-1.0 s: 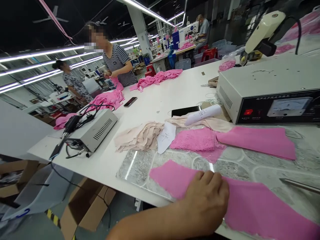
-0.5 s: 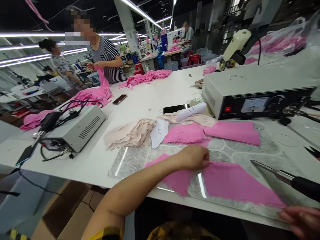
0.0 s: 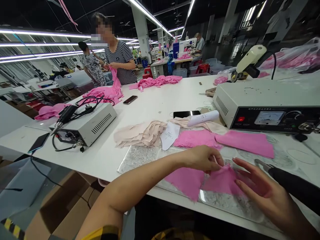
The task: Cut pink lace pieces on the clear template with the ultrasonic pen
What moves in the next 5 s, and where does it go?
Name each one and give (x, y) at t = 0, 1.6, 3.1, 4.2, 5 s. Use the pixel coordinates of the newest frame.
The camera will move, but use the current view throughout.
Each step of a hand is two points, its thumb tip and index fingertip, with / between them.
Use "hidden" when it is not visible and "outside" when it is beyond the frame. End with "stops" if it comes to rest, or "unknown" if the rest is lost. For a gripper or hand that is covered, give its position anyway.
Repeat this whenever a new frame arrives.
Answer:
pink lace panel with lining: (226, 181) (181, 178) (168, 172) (108, 157) (108, 157)
left hand: (221, 169)/(222, 168) (170, 164)/(170, 164) (149, 165)/(149, 167) (132, 157)/(135, 159) (186, 141)/(185, 137)

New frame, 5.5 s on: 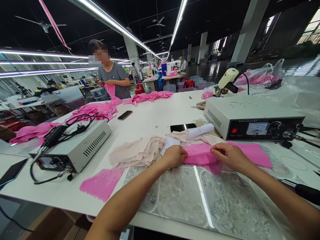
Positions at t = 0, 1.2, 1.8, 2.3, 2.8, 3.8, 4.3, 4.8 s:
pink lace piece: (199, 154) (178, 194) stops
pink lace piece: hidden (193, 153) (194, 153) (195, 154) (204, 156) (249, 205) (257, 210) (249, 209)
left hand: (190, 157)/(187, 153) (180, 167)/(180, 167) (187, 159)/(184, 156) (183, 151)/(185, 152) (204, 157)/(195, 156) (233, 217)/(232, 211) (226, 217)/(231, 209) (214, 184)/(219, 181)
right hand: (207, 150)/(212, 153) (190, 161)/(194, 161) (191, 156)/(197, 161) (190, 154)/(193, 154) (195, 139)/(198, 141) unknown

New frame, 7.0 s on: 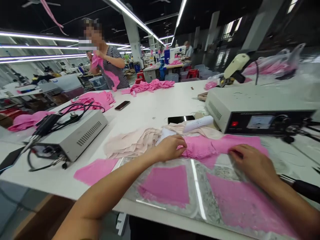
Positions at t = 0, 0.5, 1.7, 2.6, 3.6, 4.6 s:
pink mesh fabric piece: (240, 144) (244, 143) (240, 143) (254, 138) (249, 141) (249, 141)
left hand: (185, 148)/(187, 150) (220, 150)/(222, 147) (235, 138)/(226, 140) (246, 130)/(243, 128) (219, 150)/(217, 146) (214, 149)/(212, 151)
right hand: (229, 149)/(232, 149) (227, 147)/(229, 149) (261, 131)/(257, 134) (233, 138)/(238, 143) (222, 149)/(226, 150) (223, 150)/(225, 154)

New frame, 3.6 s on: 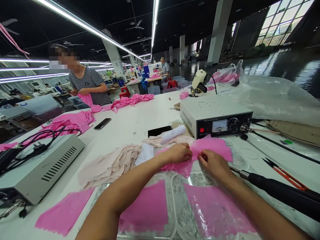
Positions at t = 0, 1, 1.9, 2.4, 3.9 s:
pink mesh fabric piece: hidden hidden (201, 150) (197, 175) (233, 214)
left hand: (193, 159)/(193, 155) (189, 158)/(189, 160) (206, 154)/(207, 143) (192, 175)/(188, 174) (224, 221)/(233, 210)
right hand: (197, 156)/(201, 157) (199, 157)/(201, 160) (206, 150)/(201, 149) (218, 176)/(220, 178) unknown

